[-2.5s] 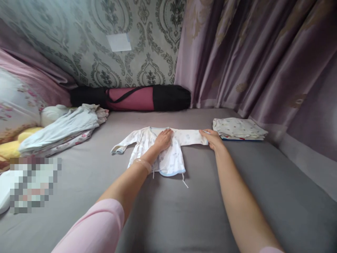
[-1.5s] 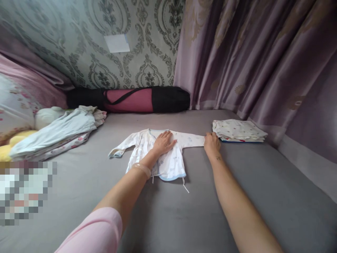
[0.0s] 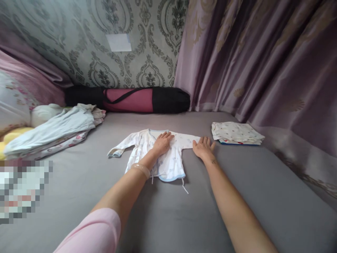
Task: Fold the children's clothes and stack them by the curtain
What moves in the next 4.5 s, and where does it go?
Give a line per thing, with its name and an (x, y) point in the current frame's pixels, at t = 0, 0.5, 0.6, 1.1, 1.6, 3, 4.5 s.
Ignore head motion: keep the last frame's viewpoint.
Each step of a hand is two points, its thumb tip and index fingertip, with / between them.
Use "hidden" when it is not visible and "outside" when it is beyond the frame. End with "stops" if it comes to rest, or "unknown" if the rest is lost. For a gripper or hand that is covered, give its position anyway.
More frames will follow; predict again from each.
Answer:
left hand: (167, 143)/(174, 136) (156, 138)/(159, 132) (145, 136)/(148, 130) (116, 141)/(117, 141) (125, 149)/(121, 145) (110, 143)/(109, 144) unknown
right hand: (196, 141)/(203, 137) (175, 147)/(173, 140) (175, 147)/(173, 140) (165, 135)/(166, 138) (154, 137)/(155, 137) (149, 129)/(150, 130) (136, 138)/(139, 131)

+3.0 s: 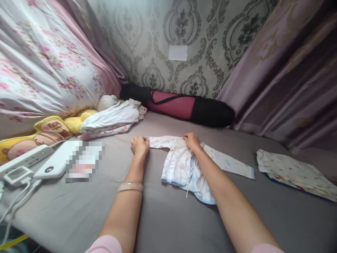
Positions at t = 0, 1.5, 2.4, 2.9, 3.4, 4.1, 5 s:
right hand: (184, 137)/(184, 138) (171, 143)/(174, 137) (173, 144)/(175, 137) (171, 143)/(175, 137) (171, 144)/(175, 137) (194, 161)/(196, 166) (198, 181)/(194, 181)

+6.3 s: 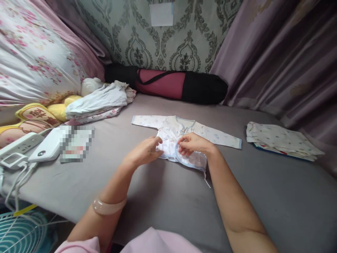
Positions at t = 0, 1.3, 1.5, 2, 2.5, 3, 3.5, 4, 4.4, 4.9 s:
left hand: (162, 152)/(163, 146) (149, 154)/(152, 155) (148, 155)/(152, 156) (158, 150)/(153, 153) (161, 153)/(163, 155) (160, 153)/(161, 157) (180, 149)/(175, 153) (177, 151)/(175, 152) (176, 152)/(175, 152) (175, 151)/(175, 149)
right hand: (179, 146)/(179, 145) (183, 130)/(182, 130) (185, 127)/(183, 126) (184, 124)/(182, 121) (178, 121)/(178, 122) (178, 120)/(174, 120) (191, 126)/(188, 125) (189, 130)/(186, 130) (192, 128)/(188, 126) (190, 129)/(188, 125)

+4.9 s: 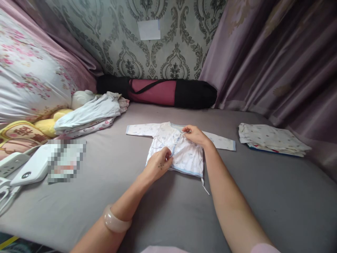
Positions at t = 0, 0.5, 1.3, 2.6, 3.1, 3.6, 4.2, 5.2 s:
left hand: (171, 159)/(170, 157) (167, 160)/(171, 157) (168, 161)/(171, 161) (168, 160)/(170, 161) (168, 158)/(170, 158) (176, 162)/(179, 155) (177, 163)/(179, 158) (172, 163)/(175, 155)
right hand: (185, 135)/(182, 131) (183, 132)/(181, 131) (187, 134)/(184, 133) (183, 132)/(187, 128) (202, 156)/(202, 160) (199, 173)/(204, 182) (198, 158)/(198, 158) (177, 175)/(176, 157)

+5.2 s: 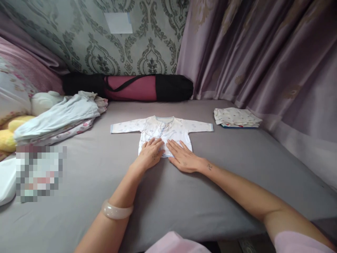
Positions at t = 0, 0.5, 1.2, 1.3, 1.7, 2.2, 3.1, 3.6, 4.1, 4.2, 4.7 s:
left hand: (163, 151)/(165, 143) (165, 151)/(168, 144) (165, 152)/(167, 145) (165, 152)/(167, 145) (160, 146)/(162, 142) (139, 147)/(137, 148) (139, 155)/(137, 160) (138, 156)/(137, 160) (133, 158)/(134, 161) (132, 156)/(133, 159) (148, 151)/(152, 152)
right hand: (169, 159)/(166, 145) (172, 143)/(167, 137) (174, 130)/(177, 124) (172, 127)/(176, 121) (170, 133)/(172, 126) (169, 170)/(166, 157) (143, 157)/(143, 148) (141, 138)/(146, 129) (139, 158)/(144, 145) (138, 167)/(143, 151) (160, 147)/(161, 146)

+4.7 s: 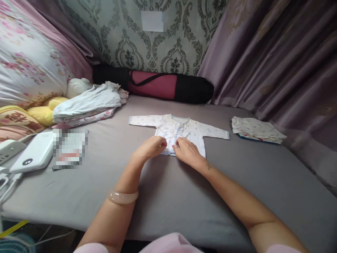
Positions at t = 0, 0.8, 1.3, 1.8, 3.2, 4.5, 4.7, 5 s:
left hand: (163, 147)/(166, 149) (156, 157)/(152, 153) (154, 151)/(152, 153) (155, 151)/(155, 148) (175, 151)/(175, 151) (187, 142)/(187, 145) (191, 139)/(190, 141) (196, 129)/(192, 132)
right hand: (175, 145)/(176, 145) (196, 145)/(195, 146) (204, 161)/(203, 153) (204, 159)/(203, 152) (180, 139)/(182, 131) (229, 133)/(226, 132) (227, 133)/(227, 132) (224, 129)/(223, 128)

